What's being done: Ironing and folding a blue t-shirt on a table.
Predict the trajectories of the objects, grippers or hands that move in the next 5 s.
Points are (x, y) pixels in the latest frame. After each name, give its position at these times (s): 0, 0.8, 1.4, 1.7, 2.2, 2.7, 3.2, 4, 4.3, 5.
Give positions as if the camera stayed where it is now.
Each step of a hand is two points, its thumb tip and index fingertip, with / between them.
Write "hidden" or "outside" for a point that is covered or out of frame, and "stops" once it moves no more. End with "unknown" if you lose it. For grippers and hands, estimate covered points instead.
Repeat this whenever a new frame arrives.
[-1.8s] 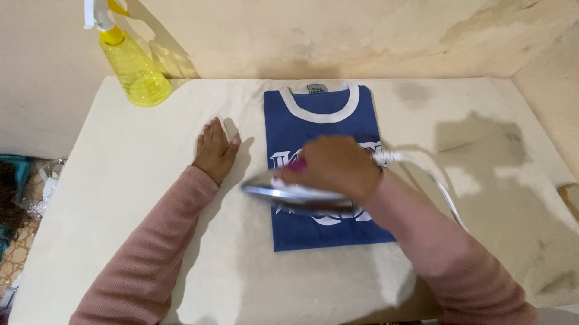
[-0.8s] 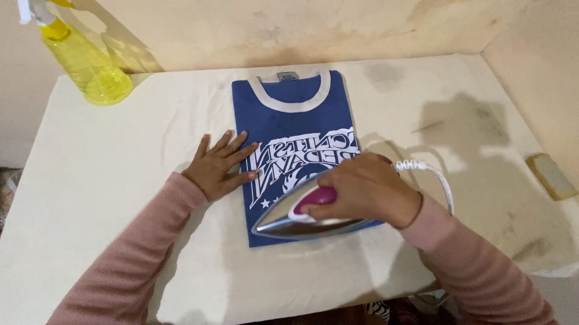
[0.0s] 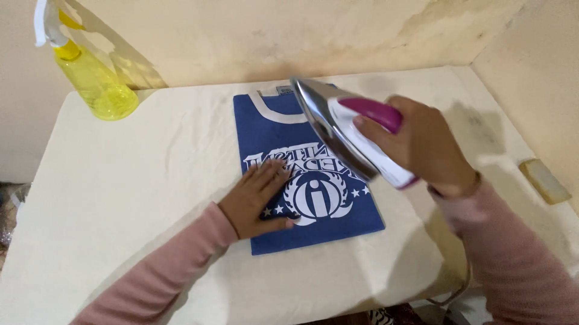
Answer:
white and magenta clothes iron: (355, 131) (326, 111) (379, 124) (344, 166) (386, 157) (281, 151) (248, 127) (264, 214) (286, 307) (407, 297)
left hand: (290, 226)/(286, 169) (291, 235)/(289, 181) (291, 233)/(288, 180) (288, 226)/(275, 166) (276, 209)/(256, 158) (248, 192)/(215, 145) (245, 191)/(212, 143) (192, 148)/(168, 129) (224, 164)/(206, 134) (263, 187)/(258, 158)
right hand: (362, 123)/(376, 129) (328, 81)/(345, 80) (374, 101)/(393, 94) (346, 137)/(361, 136) (388, 129)/(409, 131) (284, 122)/(302, 120) (242, 97)/(257, 95) (275, 209)/(283, 193) (300, 315)/(313, 286) (405, 276)/(401, 257)

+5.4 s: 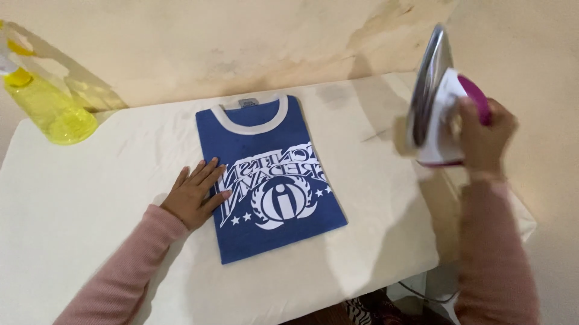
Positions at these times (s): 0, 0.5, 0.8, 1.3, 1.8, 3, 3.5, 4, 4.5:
white and magenta clothes iron: (443, 104) (417, 86) (407, 99) (407, 99) (407, 99) (407, 99) (407, 99) (407, 99) hidden
folded blue printed t-shirt: (267, 176) (267, 176) (267, 176) (266, 167) (260, 170) (198, 202) (188, 214) (198, 224) outside
left hand: (230, 195)/(222, 167) (227, 196)/(220, 168) (222, 195)/(209, 169) (230, 239)/(199, 201) (228, 251)/(193, 215) (117, 209)/(142, 201) (42, 221)/(82, 233) (109, 246)/(107, 233) outside
right hand: (466, 103)/(462, 117) (428, 100)/(424, 103) (413, 141)/(439, 127) (310, 257)/(302, 261) (281, 217)/(271, 208) (275, 232)/(264, 209) (263, 196)/(256, 171) (258, 203)/(255, 181) (95, 275)/(88, 253)

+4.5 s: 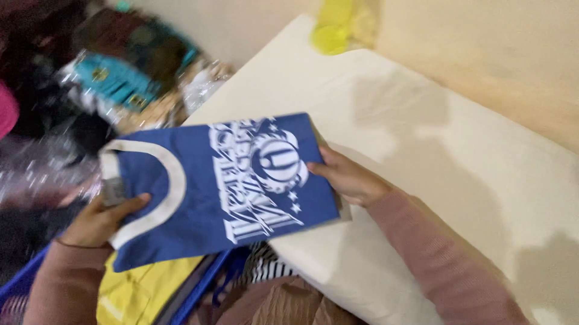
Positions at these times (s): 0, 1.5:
folded blue printed t-shirt: (222, 188) (164, 239)
left hand: (146, 199)/(149, 185) (144, 277)/(138, 287)
right hand: (306, 165)/(303, 144) (219, 216)/(215, 214)

